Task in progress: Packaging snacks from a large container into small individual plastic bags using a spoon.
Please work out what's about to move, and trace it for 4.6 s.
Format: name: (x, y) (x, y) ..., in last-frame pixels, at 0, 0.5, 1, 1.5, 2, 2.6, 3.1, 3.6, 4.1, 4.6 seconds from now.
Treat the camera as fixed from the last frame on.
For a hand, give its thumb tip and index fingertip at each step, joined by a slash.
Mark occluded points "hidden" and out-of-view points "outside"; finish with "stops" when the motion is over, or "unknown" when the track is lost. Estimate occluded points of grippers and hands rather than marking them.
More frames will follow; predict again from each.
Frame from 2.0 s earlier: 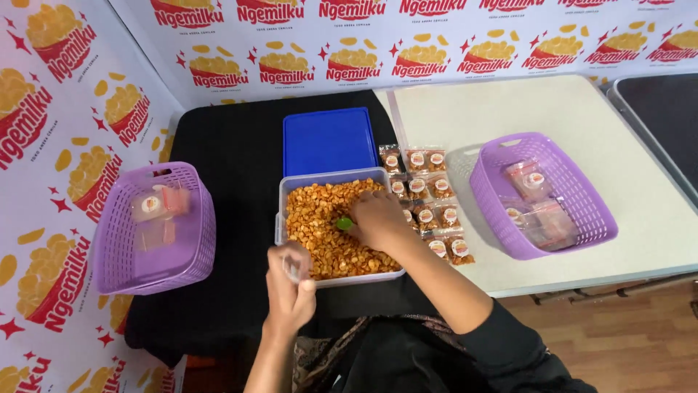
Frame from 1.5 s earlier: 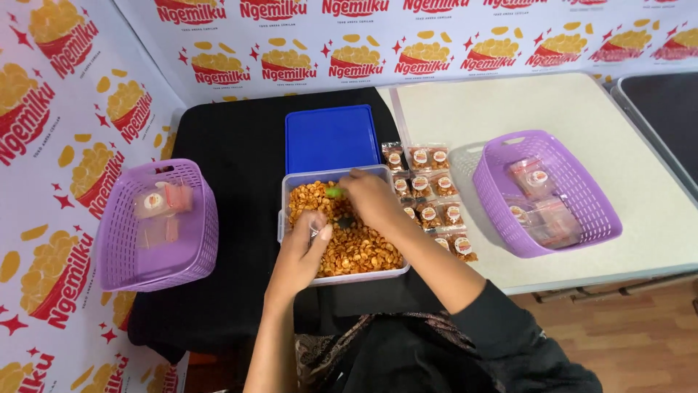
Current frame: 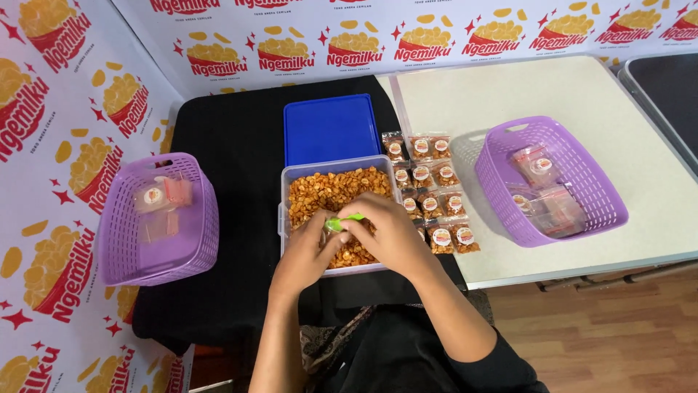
green plastic measuring spoon: (345, 222) (353, 206) (354, 224) (349, 206) (347, 210) (343, 210) (350, 219) (351, 223) (350, 226) (353, 200)
small clear zip bag with round label: (328, 234) (307, 219) (318, 222) (318, 224) (323, 227) (324, 227) (300, 219) (316, 216) (322, 221) (327, 230)
left hand: (348, 238)/(341, 224) (315, 221)/(313, 214) (330, 220)/(326, 212) (332, 225)/(324, 218) (337, 226)/(329, 220) (336, 226)/(333, 219) (306, 216)/(308, 205) (323, 219)/(325, 213) (334, 223)/(324, 216) (343, 233)/(336, 225)
right hand: (344, 219)/(338, 219) (364, 203)/(353, 203) (359, 217)/(352, 221) (361, 202)/(354, 204) (358, 201)/(353, 206) (353, 211)/(344, 210) (359, 215)/(353, 217) (358, 214)/(364, 226) (358, 217)/(361, 231) (365, 190)/(368, 214)

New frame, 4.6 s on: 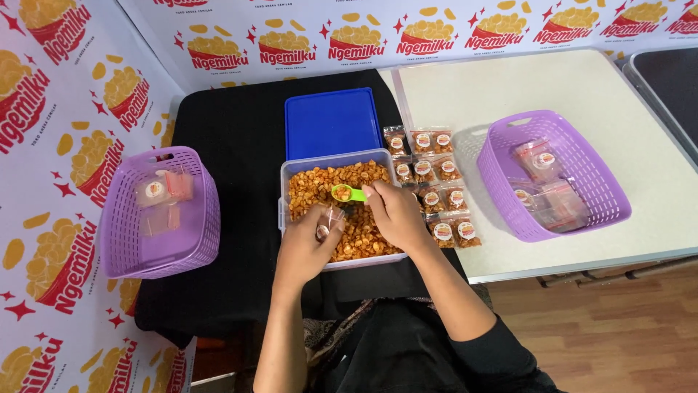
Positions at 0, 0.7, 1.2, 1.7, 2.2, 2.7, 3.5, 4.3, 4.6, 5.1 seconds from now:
green plastic measuring spoon: (354, 194) (338, 211) (349, 205) (355, 221) (352, 208) (353, 200) (353, 209) (355, 211) (355, 203) (354, 201)
small clear zip bag with round label: (328, 224) (324, 224) (322, 218) (309, 213) (322, 216) (328, 220) (307, 208) (327, 218) (334, 224) (331, 223)
left hand: (344, 227)/(337, 219) (337, 221)/(333, 211) (334, 217)/(328, 212) (323, 211)/(313, 204) (334, 216)/(331, 210) (341, 222)/(336, 214) (309, 209)/(311, 200) (342, 222)/(337, 217) (350, 228)/(343, 218) (345, 222)/(337, 219)
right hand: (366, 184)/(369, 208) (352, 209)/(342, 204) (359, 209)/(353, 210) (363, 212)/(355, 213) (360, 197)/(368, 217) (366, 191)/(368, 206) (360, 204)/(357, 209) (362, 201)/(366, 213) (367, 185)/(370, 205) (369, 187)/(369, 200)

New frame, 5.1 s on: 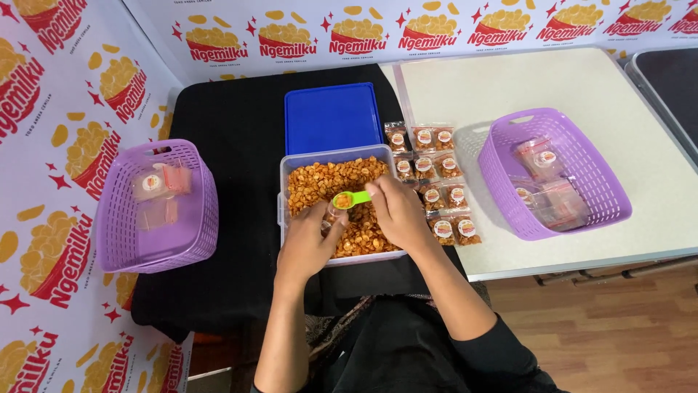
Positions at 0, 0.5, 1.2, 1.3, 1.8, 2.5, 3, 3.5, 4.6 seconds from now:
green plastic measuring spoon: (356, 198) (351, 199) (358, 215) (359, 211) hidden hidden hidden hidden hidden
small clear zip bag with round label: (332, 219) (331, 214) (329, 216) (331, 217) (332, 223) (339, 226) (346, 230) (342, 226) (339, 228)
left hand: (346, 219)/(338, 215) (342, 217)/(335, 206) (350, 222)/(326, 210) (350, 227)/(325, 215) (352, 234)/(334, 212) (335, 218)/(339, 220) (335, 224)/(337, 222) (337, 220)/(344, 219) (330, 216)/(336, 218)
right hand: (371, 183)/(371, 196) (361, 195)/(360, 195) (360, 206)/(365, 206) (358, 204)/(370, 209) (336, 219)/(336, 215) (346, 219)/(341, 217) (351, 212)/(351, 223) (351, 216)/(349, 218) (355, 212)/(349, 214)

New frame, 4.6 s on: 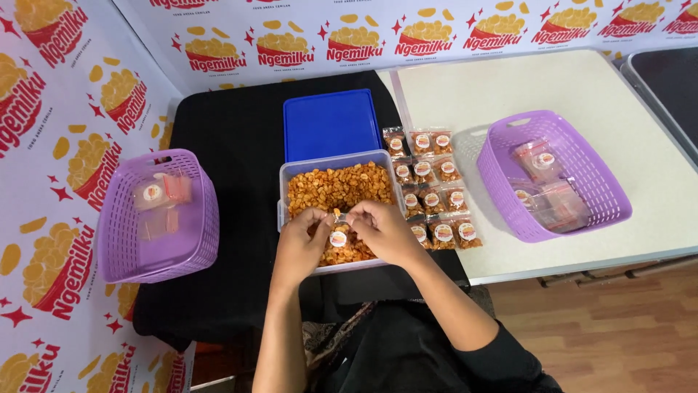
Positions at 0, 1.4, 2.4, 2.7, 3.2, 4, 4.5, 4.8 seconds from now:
small clear zip bag with round label: (338, 236) (338, 237) (491, 236) (487, 238) (489, 230) stops
small clear zip bag with round label: hidden hidden hidden hidden hidden (541, 173) (442, 224) (366, 245)
left hand: (329, 224)/(335, 225) (333, 221)/(335, 223) (328, 225)/(334, 234) (329, 224)/(335, 231) (334, 223)/(336, 234) (333, 223)/(337, 234) (343, 232)/(347, 232) (367, 255)/(361, 250)
right hand: (354, 219)/(348, 222) (341, 226)/(343, 228) (491, 230)/(502, 214) (482, 251)/(480, 239) (537, 193)/(529, 184) (535, 173)/(540, 181) (441, 225)/(430, 220) (377, 246)/(364, 238)

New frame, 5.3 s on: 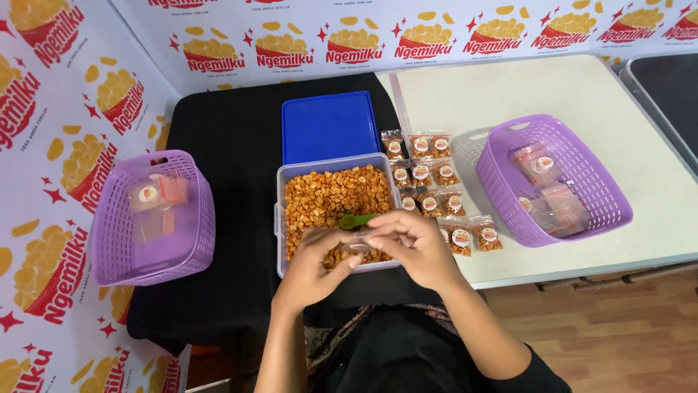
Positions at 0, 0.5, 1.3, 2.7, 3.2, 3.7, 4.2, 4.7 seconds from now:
green plastic measuring spoon: (361, 219) (361, 219) (361, 219) (348, 190) (358, 218) (361, 214) (345, 208) (352, 192)
small clear zip bag with round label: (358, 245) (346, 253) (348, 252) (315, 225) (319, 225) (323, 226) (326, 228) (318, 219)
left hand: (365, 256)/(365, 246) (357, 257)/(351, 256) (356, 254)/(360, 237) (333, 222)/(322, 214) (336, 226)/(324, 213) (335, 228)/(327, 216) (337, 233)/(327, 219) (328, 222)/(322, 211)
right hand: (371, 243)/(368, 224) (376, 231)/(378, 226) (355, 255)/(341, 246) (358, 188)/(353, 186) (357, 207)/(358, 218) (367, 191)/(365, 208) (355, 200)/(347, 205) (358, 188)/(356, 186)

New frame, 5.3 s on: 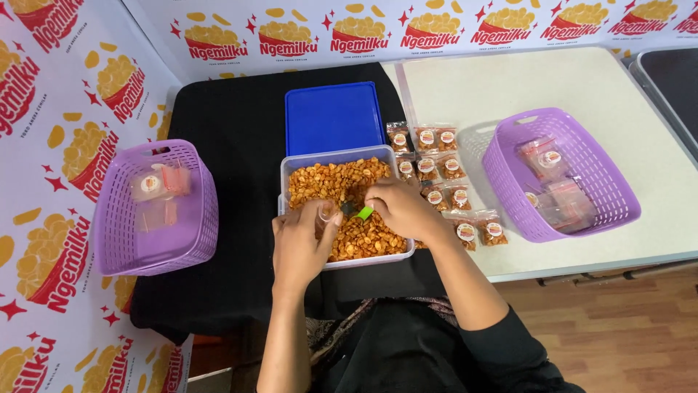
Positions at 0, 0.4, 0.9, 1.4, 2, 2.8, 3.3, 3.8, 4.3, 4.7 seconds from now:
green plastic measuring spoon: (365, 212) (366, 210) (356, 204) (357, 192) (369, 214) (366, 201) (357, 192) (363, 216) (364, 204) (364, 202)
left hand: (338, 218)/(330, 207) (342, 221)/(332, 208) (341, 227)/(333, 212) (334, 218)/(330, 207) (340, 222)/(331, 209) (341, 228)/(336, 218) (334, 219)/(329, 206) (334, 220)/(330, 209) (346, 224)/(336, 215) (345, 231)/(338, 218)
right hand: (371, 198)/(365, 206) (375, 190)/(376, 204) (373, 190)/(366, 200) (371, 195)/(363, 188) (375, 191)/(373, 205) (391, 187)/(378, 194) (379, 191)/(371, 186) (375, 206)/(370, 213) (380, 188)/(381, 200) (389, 191)/(384, 200)

